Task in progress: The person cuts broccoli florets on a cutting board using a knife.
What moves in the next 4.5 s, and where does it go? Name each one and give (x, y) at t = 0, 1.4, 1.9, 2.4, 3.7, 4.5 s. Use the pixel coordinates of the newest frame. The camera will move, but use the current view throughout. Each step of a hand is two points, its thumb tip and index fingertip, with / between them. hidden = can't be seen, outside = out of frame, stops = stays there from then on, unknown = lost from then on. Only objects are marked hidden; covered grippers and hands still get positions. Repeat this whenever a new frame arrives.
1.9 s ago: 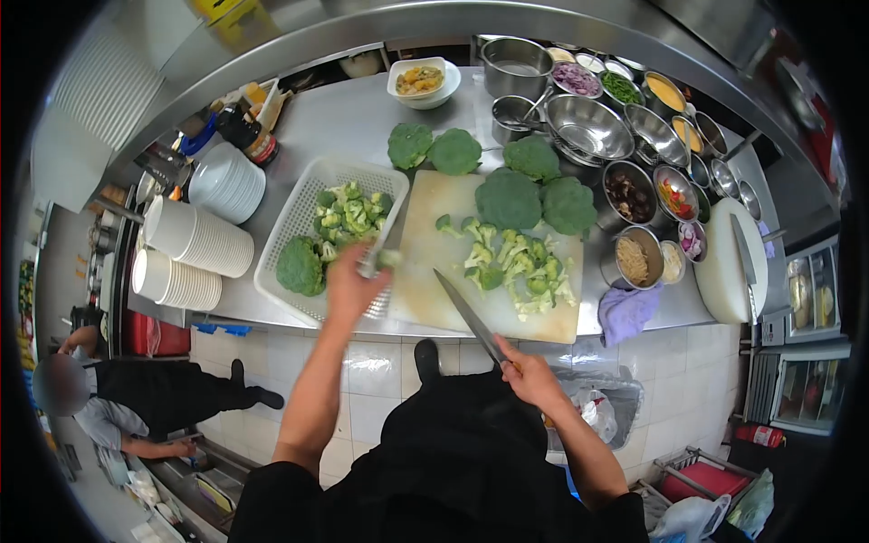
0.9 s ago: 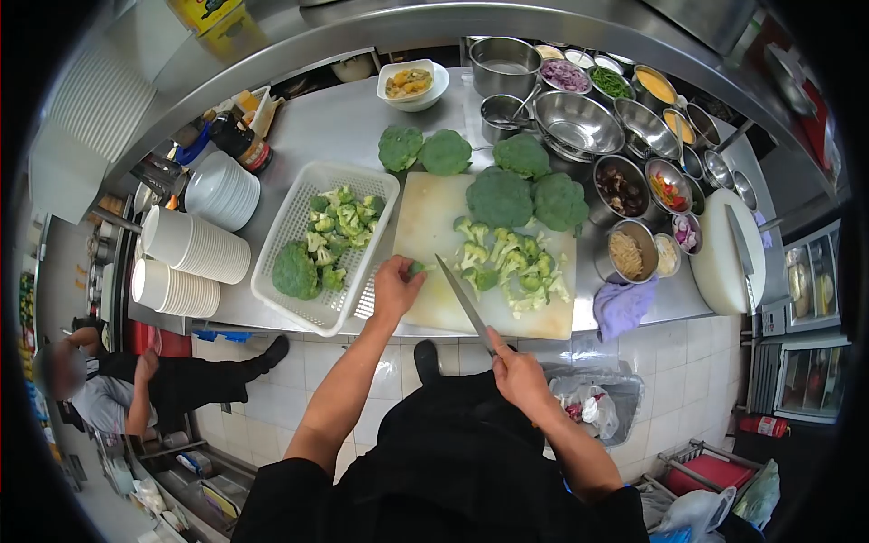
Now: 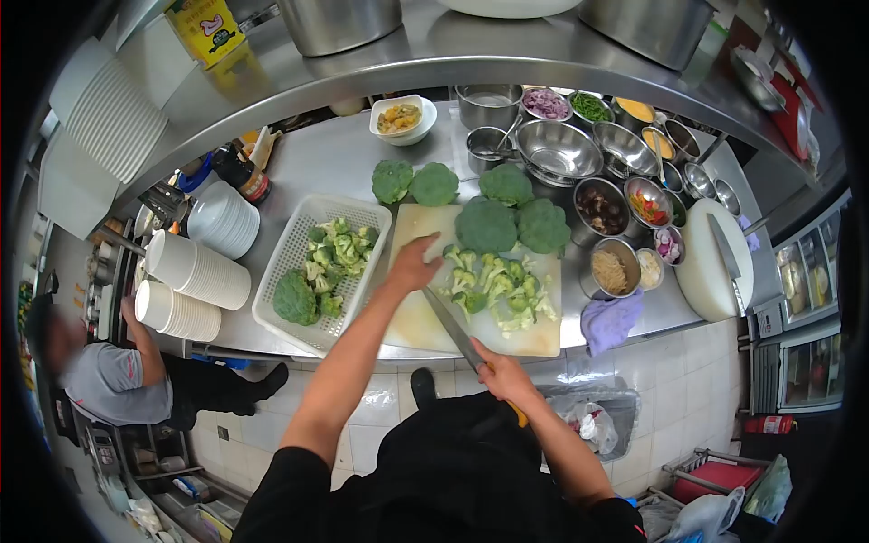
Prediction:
broccoli floret: (454, 254) (409, 291) hidden hidden hidden hidden
broccoli floret: hidden hidden (460, 269) (419, 283) hidden hidden
left hand: (439, 259)/(435, 230) (404, 300)/(403, 287) (457, 277)/(456, 258) (420, 291)/(416, 278) (373, 264)/(357, 235) (418, 298)/(412, 296)
right hand: (481, 366)/(473, 337) (488, 383)/(477, 349) (470, 368)/(461, 336) (489, 380)/(481, 347) (496, 386)/(485, 353) (487, 377)/(479, 344)

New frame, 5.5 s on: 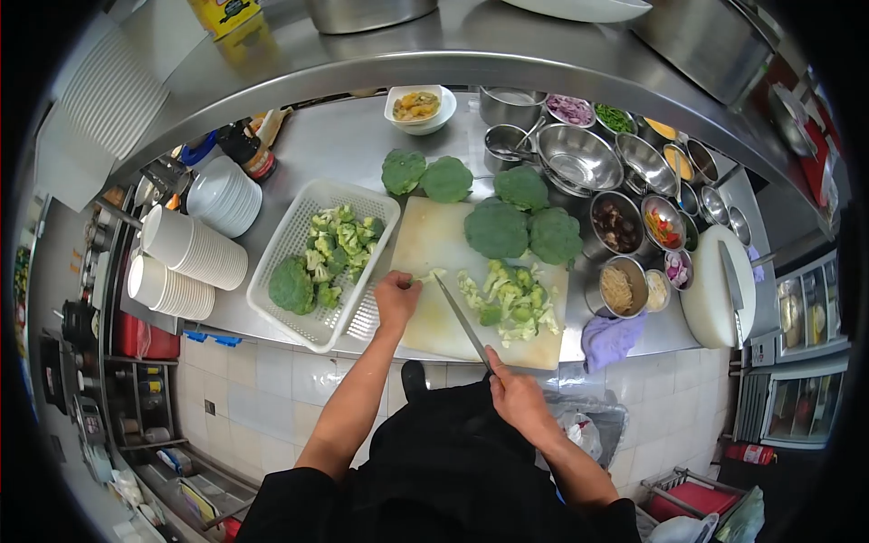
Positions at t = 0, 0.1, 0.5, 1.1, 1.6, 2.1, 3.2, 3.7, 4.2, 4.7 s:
chef's knife with orange handle: (478, 345) (470, 343) (474, 348) (487, 353) (479, 366) (476, 362) (494, 347) (498, 338) (473, 351) (469, 354)
broccoli floret: (489, 314) (489, 314) (489, 314) (422, 305) (400, 284) hidden hidden hidden hidden hidden
broccoli floret: hidden hidden hidden hidden hidden hidden (483, 258) (416, 263) (410, 286) (410, 289)
left hand: (418, 282)/(408, 279) (419, 282)/(409, 278) (428, 270)/(411, 251) (414, 314)/(424, 296) (402, 292)/(397, 271) (332, 252)/(318, 232) (481, 261)/(485, 247) (415, 274)/(407, 254) (410, 295)/(403, 280) (408, 298)/(405, 283)
right hand: (496, 382)/(489, 349) (484, 373)/(478, 340) (492, 378)/(483, 346) (504, 389)/(501, 356) (498, 397)/(492, 365) (498, 397)/(493, 367) (490, 364)/(484, 331) (496, 355)/(502, 336) (479, 382)/(483, 360) (482, 369)/(478, 364)

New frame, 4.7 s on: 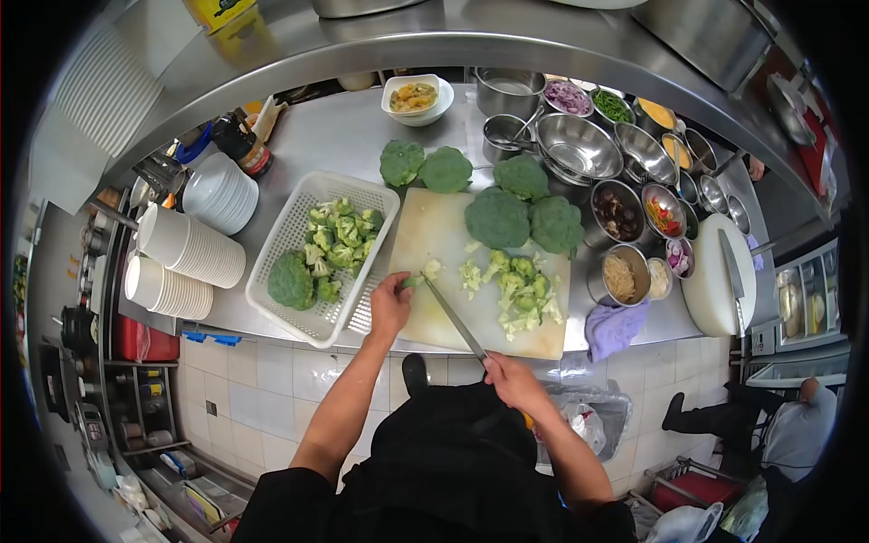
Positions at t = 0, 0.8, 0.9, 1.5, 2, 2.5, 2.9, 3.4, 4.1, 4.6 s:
chef's knife with orange handle: (474, 345) (484, 354) (494, 354) (481, 359) (485, 350) (479, 358) (479, 359) (483, 361) (486, 363) (485, 374)
broccoli floret: hidden (494, 271) (473, 267) (418, 277) (410, 285) (368, 258) hidden hidden hidden hidden
broccoli floret: hidden hidden hidden hidden hidden (524, 268) (525, 269) (418, 275) (417, 290) (387, 295)
left hand: (410, 290)/(406, 275) (483, 268)/(492, 252) (468, 270)/(470, 253) (421, 286)/(418, 267) (409, 295)/(402, 280) (376, 275)/(356, 248) (505, 292)/(518, 270) (416, 281)/(413, 266) (413, 309)/(401, 297) (392, 296)/(387, 283)
right hand: (487, 360)/(482, 355) (497, 364)/(485, 364) (508, 366)/(496, 365) (491, 381)/(489, 366) (495, 368)/(491, 364) (493, 370)/(485, 376) (490, 366)/(482, 373) (492, 381)/(488, 368) (497, 383)/(493, 378) (501, 390)/(496, 388)

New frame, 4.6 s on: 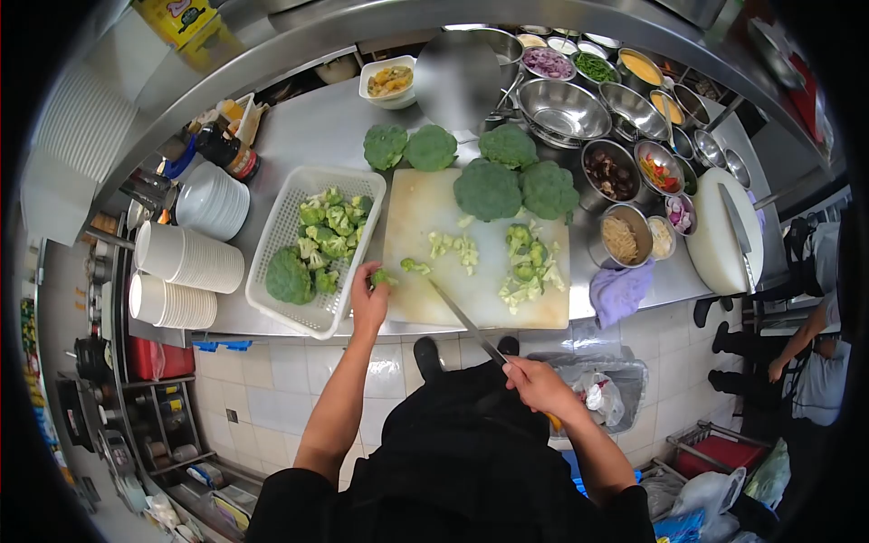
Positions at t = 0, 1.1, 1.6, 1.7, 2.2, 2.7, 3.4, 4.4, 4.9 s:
chef's knife with orange handle: (489, 349) (476, 346) (479, 330) (476, 332) (476, 341) (481, 336) (486, 328) (487, 332) (459, 316)
broccoli floret: hidden hidden hidden hidden hidden hidden (491, 262) (381, 260) hidden
left hand: (388, 280)/(382, 267) (400, 283)/(393, 278) (416, 274)/(411, 256) (417, 275)/(411, 258) (410, 259)/(397, 275) (370, 247)/(361, 246) (493, 270)/(486, 253) (374, 259)/(370, 250) (529, 265)/(540, 243)
right hand: (505, 364)/(501, 363) (493, 360)/(485, 363) (490, 352)/(489, 346) (486, 351)/(486, 348) (491, 366)/(492, 349) (494, 354)/(491, 348) (498, 338)/(491, 339) (504, 353)/(501, 353) (474, 332)/(468, 336)

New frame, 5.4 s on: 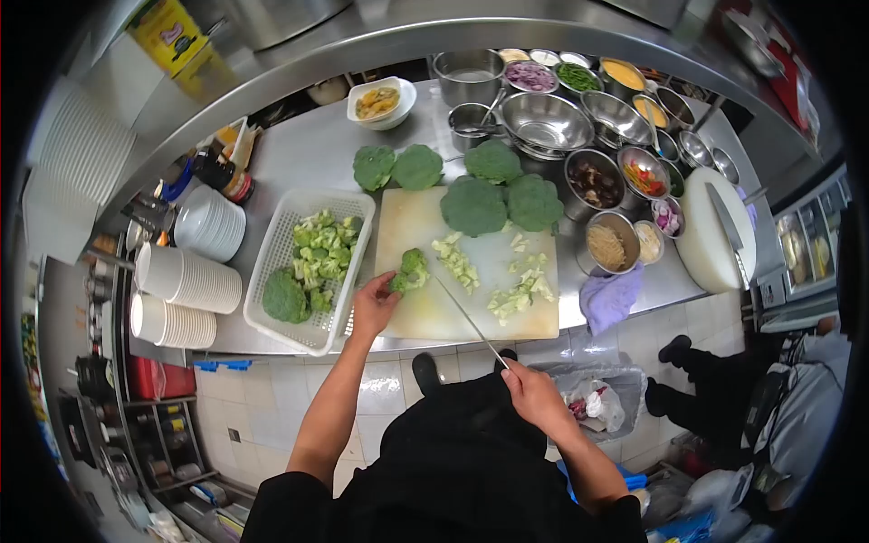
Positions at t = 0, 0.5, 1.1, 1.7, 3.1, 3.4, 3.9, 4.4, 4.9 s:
chef's knife with orange handle: (490, 346) (469, 348) (467, 345) (465, 340) (451, 345) (454, 345) (452, 348) (479, 314) (487, 323)
broccoli head: (285, 296) (285, 296) (285, 296) (285, 296) (285, 296) (285, 296) (285, 296) (275, 285) (401, 245)
large broccoli floret: (414, 263) (408, 266) (408, 266) (400, 280) (391, 286) (389, 290) hidden hidden hidden
left hand: (395, 298)/(392, 275) (402, 296)/(393, 281) (374, 256)/(354, 226) (402, 275)/(390, 276) (395, 301)/(386, 296) (397, 299)/(382, 287) (337, 276)/(309, 254) (282, 294)/(250, 276) (405, 265)/(384, 219)
right hand: (506, 372)/(505, 362) (482, 363)/(482, 362) (482, 360)/(481, 371) (480, 361)/(479, 358) (465, 369)/(470, 358) (468, 362)/(469, 367) (470, 366)/(470, 375) (490, 325)/(486, 333) (496, 354)/(498, 324)

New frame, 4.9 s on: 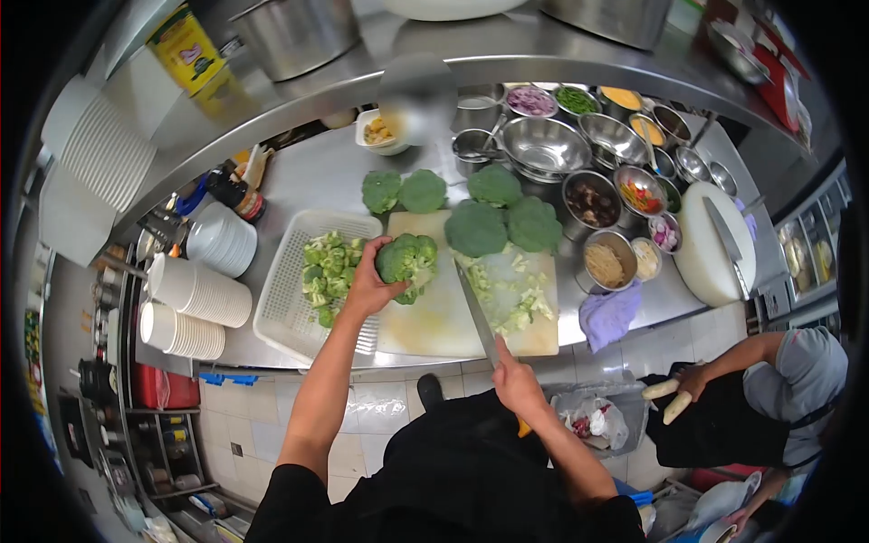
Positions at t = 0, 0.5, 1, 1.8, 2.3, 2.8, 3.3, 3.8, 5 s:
chef's knife with orange handle: (487, 339) (477, 337) (483, 340) (510, 320) (494, 333) (488, 339) (478, 351) (502, 352) (503, 346)
broccoli head: (406, 265) (407, 263) (404, 275) (397, 286) (397, 291) (402, 293) (401, 296) (399, 306) (394, 291)
left hand: (410, 283)/(391, 240) (410, 277)/(393, 234) (405, 296)/(380, 252) (400, 281)/(373, 277) (400, 295)/(362, 275) (402, 303)/(381, 276) (398, 305)/(376, 283) (395, 307)/(371, 302) (403, 315)/(378, 284)
right hand: (496, 369)/(498, 340) (490, 378)/(490, 337) (500, 366)/(491, 326) (535, 338)/(516, 310) (527, 359)/(507, 328) (520, 366)/(500, 334) (497, 365)/(480, 335) (521, 374)/(511, 342) (532, 386)/(520, 354)

